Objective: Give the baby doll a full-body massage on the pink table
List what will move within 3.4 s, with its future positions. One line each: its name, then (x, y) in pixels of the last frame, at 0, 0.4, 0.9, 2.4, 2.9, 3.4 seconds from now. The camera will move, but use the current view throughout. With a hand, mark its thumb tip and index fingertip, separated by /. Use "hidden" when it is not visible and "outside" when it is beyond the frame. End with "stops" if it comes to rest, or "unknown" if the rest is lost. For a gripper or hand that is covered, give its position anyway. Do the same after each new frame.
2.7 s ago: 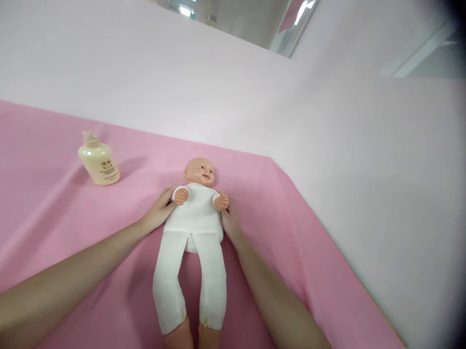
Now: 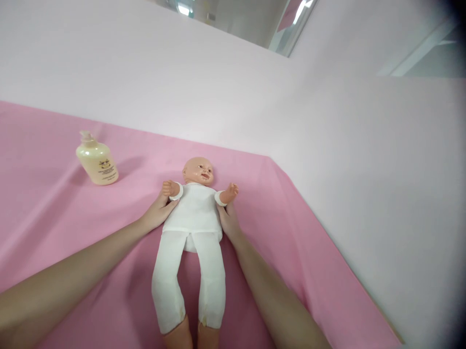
left hand: (180, 197)/(180, 190) (172, 191)/(176, 186) (181, 200)/(185, 188) (179, 200)/(184, 191) stops

